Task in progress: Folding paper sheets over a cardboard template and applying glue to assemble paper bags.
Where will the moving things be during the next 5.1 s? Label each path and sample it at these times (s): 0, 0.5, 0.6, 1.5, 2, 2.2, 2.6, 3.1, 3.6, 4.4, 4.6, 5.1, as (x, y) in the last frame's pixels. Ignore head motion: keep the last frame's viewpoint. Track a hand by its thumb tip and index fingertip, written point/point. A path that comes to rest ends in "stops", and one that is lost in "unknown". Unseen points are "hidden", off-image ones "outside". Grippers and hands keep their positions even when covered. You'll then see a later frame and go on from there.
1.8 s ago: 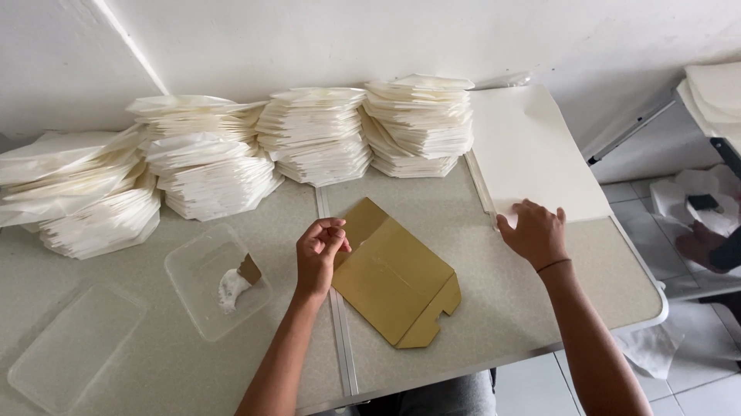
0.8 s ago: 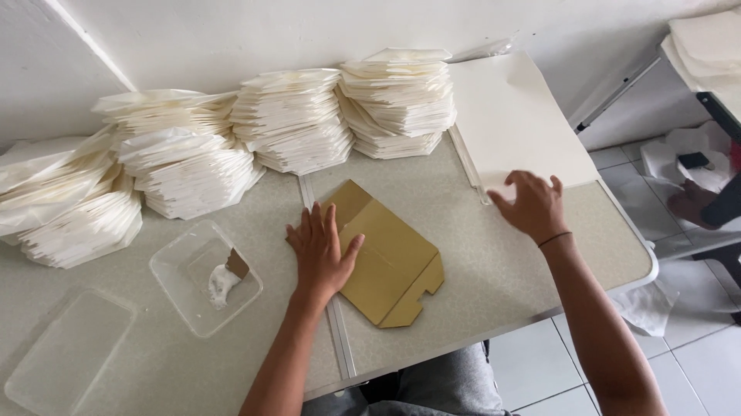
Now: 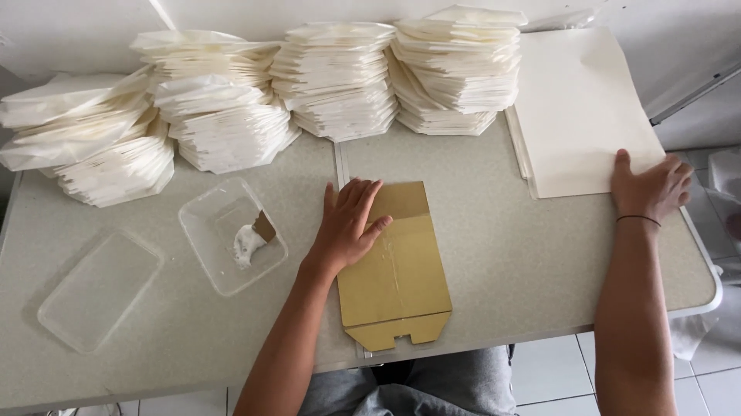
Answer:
gold cardboard template: (394, 266) (391, 267) (391, 267) (394, 262) (396, 277) (394, 285) (394, 287) (396, 286) (408, 282) (402, 264) (390, 266) (392, 263)
white paper sheet: (579, 113) (593, 115) (592, 115) (650, 245) (599, 285) (576, 281) (491, 287) (468, 279) (472, 271) (472, 256) (460, 255) (461, 249)
left hand: (388, 218)/(379, 183) (389, 220)/(379, 184) (389, 220)/(379, 184) (376, 211)/(377, 185) (374, 202)/(364, 196) (373, 203)/(360, 209) (355, 191)/(343, 215) (364, 195)/(340, 215) (352, 216)/(355, 194) (352, 200)/(349, 188) (362, 201)/(355, 173) (356, 311)/(330, 269)
right hand: (622, 152)/(665, 163) (640, 161)/(670, 148) (660, 160)/(681, 144) outside/(740, 234) (719, 267)/(708, 248) (691, 250)/(684, 236) (615, 235)/(603, 229) (496, 205)/(489, 202) (488, 197)/(481, 190) (483, 194)/(482, 177) (469, 239)/(483, 208) (435, 342)/(439, 273)

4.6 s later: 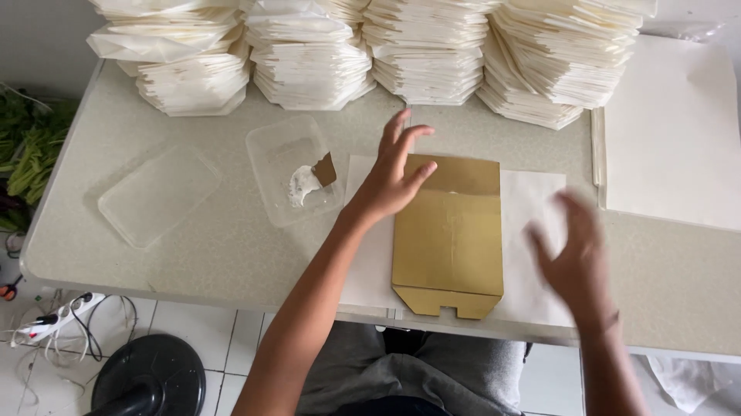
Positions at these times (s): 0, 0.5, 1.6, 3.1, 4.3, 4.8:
gold cardboard template: (447, 236) (448, 234) (446, 215) (452, 215) (450, 209) (451, 205)
left hand: (435, 164)/(434, 135) (399, 272)/(382, 225) (410, 311)/(399, 239) (413, 305)/(396, 242) stops
right hand: (531, 229)/(556, 201) (467, 322)/(490, 256) (462, 298)/(476, 250) (492, 286)/(484, 256) (489, 279)/(483, 251) (493, 274)/(485, 247)

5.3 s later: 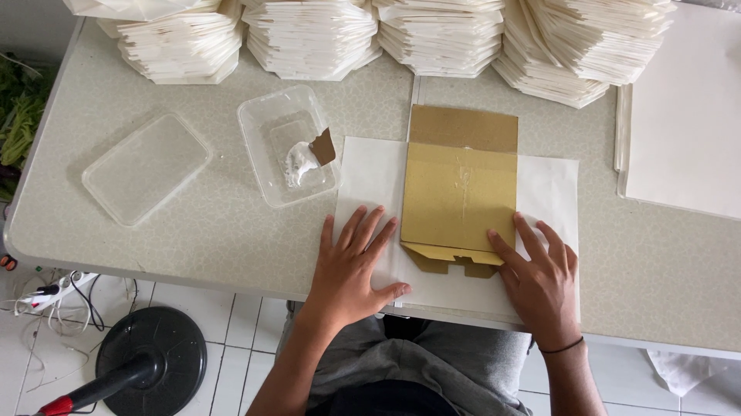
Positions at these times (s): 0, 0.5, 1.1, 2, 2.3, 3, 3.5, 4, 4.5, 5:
gold cardboard template: (461, 187) (465, 186) (465, 189) (463, 189) (464, 190) (474, 199) (490, 211) (506, 206) stops
white paper sheet: (533, 213) (533, 213) (533, 213) (533, 213) (533, 213) (384, 226) (383, 228) (384, 231) (387, 222) (437, 217)
left hand: (410, 287)/(396, 220) (411, 286)/(396, 221) (411, 289)/(396, 222) (412, 290)/(395, 223) (413, 289)/(396, 223) (368, 248)/(338, 211) (375, 249)/(339, 217) (362, 267)/(334, 229) (406, 260)/(365, 210) (447, 278)/(458, 286)
right hand: (503, 260)/(492, 234) (504, 258)/(493, 234) (498, 261)/(488, 235) (494, 260)/(489, 236) (495, 259)/(489, 235) (499, 261)/(493, 236) (488, 273)/(476, 251) stops

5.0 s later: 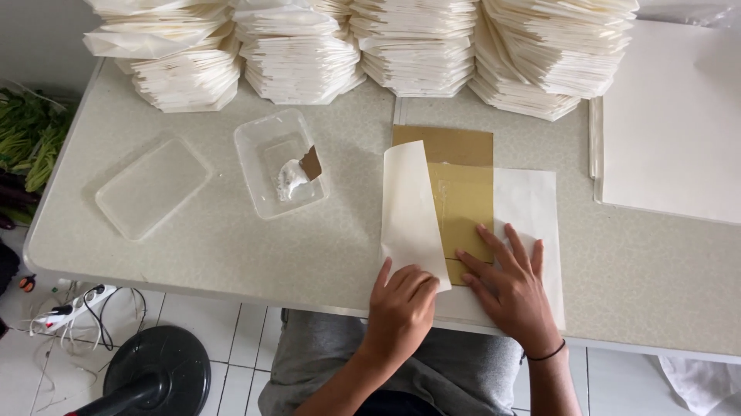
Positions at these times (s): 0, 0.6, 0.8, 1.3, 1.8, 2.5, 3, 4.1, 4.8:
white paper sheet: (417, 225) (421, 233) (422, 233) (420, 238) (419, 239) (418, 237) (421, 239) stops
left hand: (426, 282)/(435, 289) (425, 302)/(424, 309) (427, 305)/(425, 308) (436, 310)/(438, 308) (381, 301)/(396, 270) (418, 298)/(421, 293) (419, 304)/(423, 300) (417, 217)/(408, 176) (419, 218)/(419, 179)
right hand: (468, 277)/(458, 255) (467, 276)/(460, 252) (459, 274)/(462, 233) (429, 241)/(414, 202) (424, 246)/(411, 203) (428, 242)/(417, 200) (427, 245)/(413, 208) (425, 245)/(418, 200) (420, 244)/(415, 195)

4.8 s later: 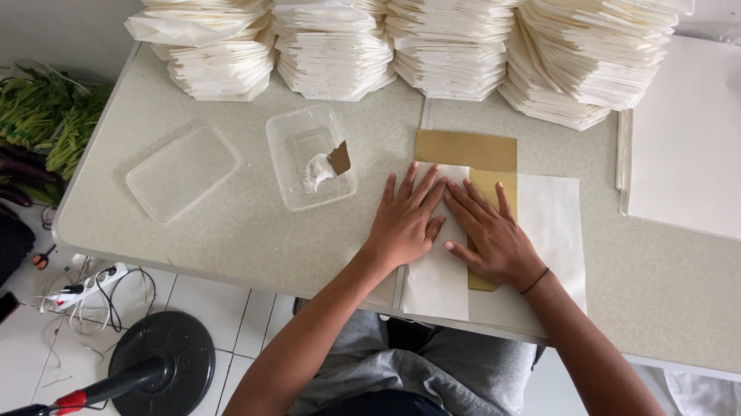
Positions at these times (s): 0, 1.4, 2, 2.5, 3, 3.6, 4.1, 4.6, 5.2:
left hand: (442, 220)/(445, 181) (432, 274)/(445, 234) (409, 306)/(426, 271) (430, 210)/(444, 179) (430, 254)/(449, 219) (404, 389)/(445, 358) (417, 254)/(447, 228) (406, 338)/(424, 325) (431, 244)/(449, 211)
right hand: (442, 246)/(440, 197) (448, 241)/(444, 198) (450, 244)/(444, 197) (452, 233)/(445, 194) (457, 231)/(445, 196) (459, 227)/(448, 192) (458, 229)/(445, 194) (458, 229)/(443, 196) (535, 237)/(581, 203)

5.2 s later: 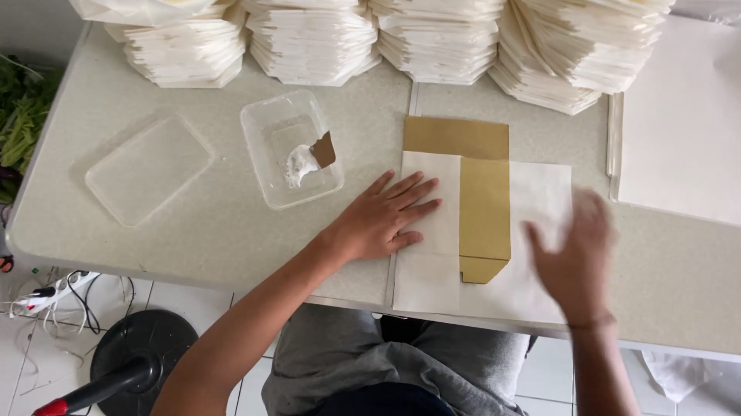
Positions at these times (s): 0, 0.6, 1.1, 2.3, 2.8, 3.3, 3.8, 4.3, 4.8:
right hand: (528, 227)/(575, 191) (544, 257)/(583, 242) (496, 273)/(514, 255) (444, 298)/(420, 284) (468, 248)/(483, 209) (452, 222)/(473, 186) (447, 223)/(470, 185) (443, 225)/(469, 185) (434, 330)/(444, 298)

